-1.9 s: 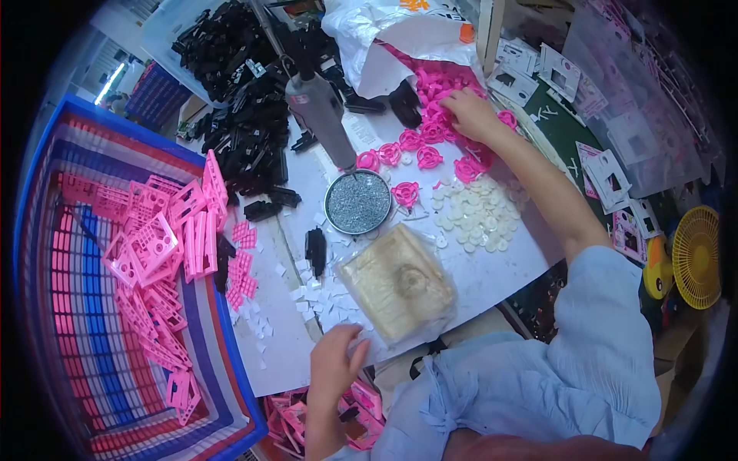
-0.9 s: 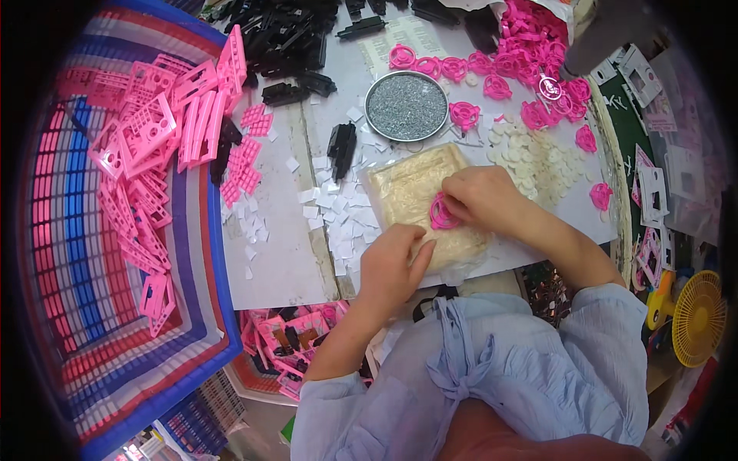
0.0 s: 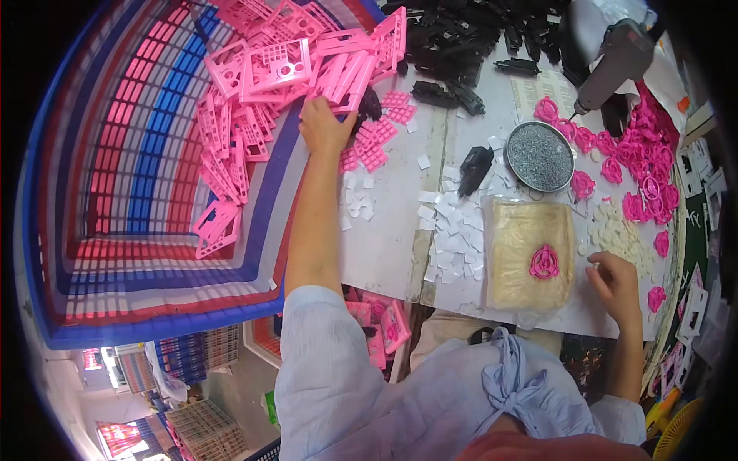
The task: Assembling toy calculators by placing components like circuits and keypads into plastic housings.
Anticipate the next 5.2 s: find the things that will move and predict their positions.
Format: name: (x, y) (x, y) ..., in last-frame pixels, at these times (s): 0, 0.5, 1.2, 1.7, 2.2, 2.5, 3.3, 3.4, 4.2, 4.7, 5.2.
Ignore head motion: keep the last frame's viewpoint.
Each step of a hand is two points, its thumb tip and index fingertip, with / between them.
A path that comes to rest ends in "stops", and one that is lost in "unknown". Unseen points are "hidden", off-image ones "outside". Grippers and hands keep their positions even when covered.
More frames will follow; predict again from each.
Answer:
pink plastic housing panel: (347, 81) (357, 83) (591, 306) (552, 254) (593, 271) (574, 272) (550, 250) (547, 252) (532, 257) (529, 236) (531, 230)
printed cartoon face card: (698, 303) (698, 303) (698, 303) (693, 298) (636, 266) (553, 272) (540, 261) (537, 262) (531, 269) (534, 251) (538, 249)
left hand: (351, 113)/(320, 103) (347, 107)/(330, 103) (507, 282)/(506, 233) (490, 237)/(483, 193) (554, 265)/(558, 245) (510, 273)/(515, 274) (516, 270)/(472, 193) (517, 271)/(471, 195) (469, 210)/(479, 204) (459, 206)/(472, 214) (478, 225)/(487, 220)
right hand: (592, 273)/(594, 262) (588, 290)/(590, 278) (586, 289)/(571, 258) (687, 305)/(698, 296) (631, 297)/(642, 268) (591, 298)/(612, 244) (554, 296)/(556, 233) (544, 303)/(552, 237) (545, 307)/(544, 241) (547, 301)/(543, 267) (550, 295)/(546, 262)

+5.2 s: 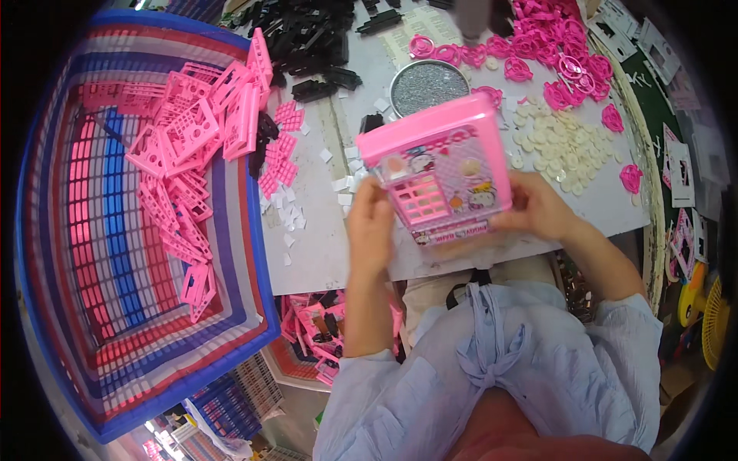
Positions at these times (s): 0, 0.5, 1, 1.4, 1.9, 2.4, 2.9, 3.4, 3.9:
pink plastic housing panel: (436, 171) (458, 199) (455, 191) stops
small white plastic disc: hidden hidden hidden (515, 162) (502, 176) (485, 193) (465, 214) hidden hidden
left hand: (378, 191)/(390, 181) (423, 251)/(439, 230) (467, 253)/(468, 215) (468, 250)/(469, 217) (472, 248)/(470, 215) (475, 248)/(471, 215) (469, 228)/(461, 220) (468, 232)/(463, 205) (464, 222)/(460, 199)
right hand: (489, 225)/(472, 194) (498, 193)/(471, 158) (508, 160)/(496, 135) (523, 158)/(529, 155) (481, 193)/(483, 186) (487, 196)/(485, 186) (479, 210)/(476, 199) (481, 189)/(481, 180) (482, 188)/(479, 173)

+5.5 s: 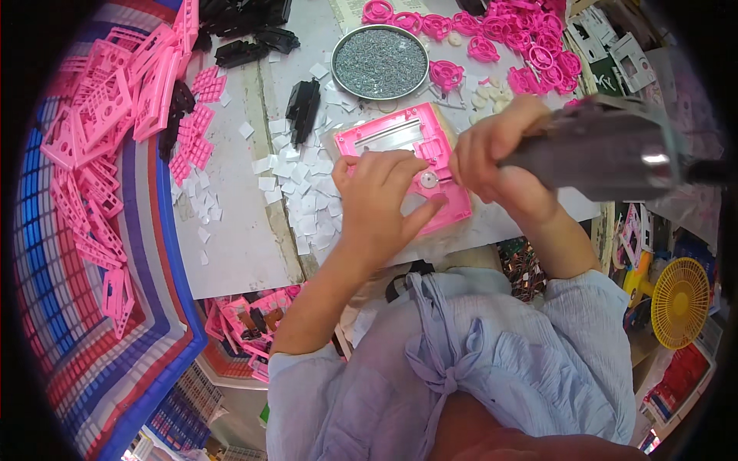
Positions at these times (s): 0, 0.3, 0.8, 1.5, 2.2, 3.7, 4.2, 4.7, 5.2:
grey electric screwdriver: (588, 152) (521, 152) (572, 63) (579, 21) outside stops
pink button keypad: (181, 166) (181, 166) (181, 166) (205, 146) (398, 197) hidden (384, 178) stops
bunch of green circuit boards: hidden hidden hidden hidden hidden hidden hidden (518, 237) (495, 228)
left hand: (435, 199)/(428, 184) (428, 206)/(429, 189) (421, 200)/(422, 185) (194, 131)/(184, 126) (349, 238)/(333, 201) (235, 67)/(232, 67) (316, 135)/(314, 123) (375, 236)/(378, 164) (378, 235)/(385, 186)
right hand: (506, 187)/(504, 146) (435, 180)/(452, 161) (513, 89)/(493, 56) (534, 21)/(524, 1) (418, 200)/(411, 184) (404, 259)/(374, 185) (412, 277)/(393, 224) (512, 290)/(511, 288) (502, 235)/(504, 238)

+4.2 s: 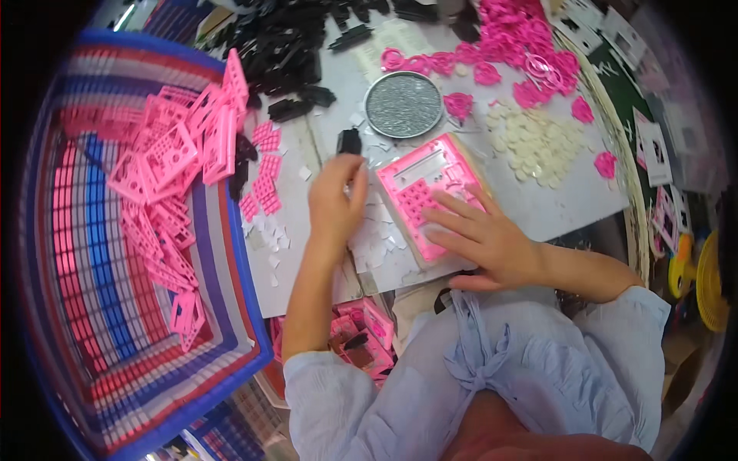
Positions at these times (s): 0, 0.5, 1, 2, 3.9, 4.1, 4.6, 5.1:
bunch of green circuit boards: hidden (563, 246) (546, 243) (543, 257) (303, 106) (308, 115) (311, 111) (312, 118)
green and brown wired circuit board: hidden hidden hidden hidden hidden (308, 162) (273, 181) (374, 187)
left hand: (363, 173)/(360, 163) (423, 254)/(416, 191) (423, 251)/(423, 208) (539, 253)/(531, 248) (266, 137)/(275, 128) (301, 151)/(299, 148) (265, 173)/(257, 174) (351, 225)/(318, 197)
right hand: (452, 282)/(430, 237) (563, 300)/(562, 299) (552, 248)/(555, 251) (546, 266)/(541, 270) (325, 80)/(327, 80) (326, 90)/(327, 88) (330, 82)/(346, 92) (391, 177)/(382, 173)

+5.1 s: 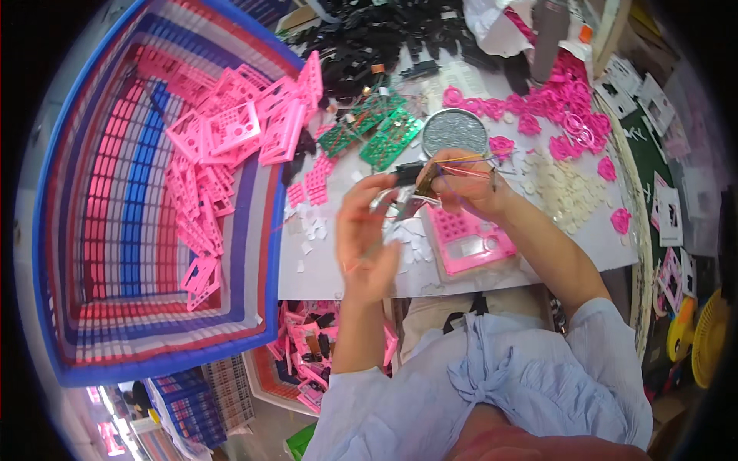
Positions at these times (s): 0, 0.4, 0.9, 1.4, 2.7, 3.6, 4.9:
green and brown wired circuit board: (417, 194) (433, 225) (401, 216) (428, 233) (503, 314) (454, 220) (458, 218)
left hand: (394, 216)/(372, 188) (406, 217)/(425, 205) (373, 224)/(385, 210) (404, 240)/(425, 219) (478, 323)/(487, 312) (456, 298)/(448, 256) (447, 270)/(445, 248)
right hand: (433, 188)/(427, 184) (443, 214)/(408, 193) (458, 239)/(444, 198) (515, 247)/(486, 205) (566, 341)/(547, 270) (452, 220)/(451, 206) (456, 219)/(454, 209)

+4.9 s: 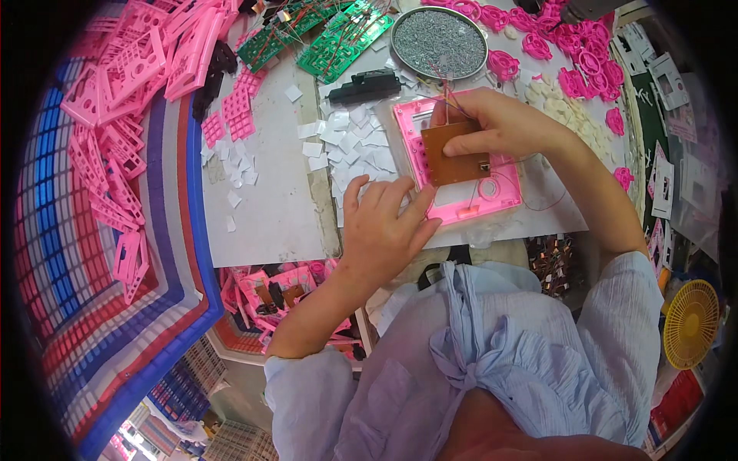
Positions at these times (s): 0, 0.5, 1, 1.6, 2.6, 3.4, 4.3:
grey electric screwdriver: (590, 9) (590, 9) (590, 9) (590, 9) (622, 5) hidden (571, 80)
green and brown wired circuit board: (455, 153) (441, 154) (446, 155) (433, 153) (449, 154) stops
left hand: (430, 218)/(429, 190) (416, 210)/(418, 201) (411, 201)/(413, 193) (439, 216)/(435, 175) (448, 44)/(436, 41) (461, 189)/(467, 186) (447, 176)/(439, 178)
right hand: (448, 153)/(442, 136) (436, 150)/(435, 128) (438, 154)/(434, 131) (460, 170)/(447, 126) outside (664, 242)/(652, 158) (460, 107)/(466, 86)

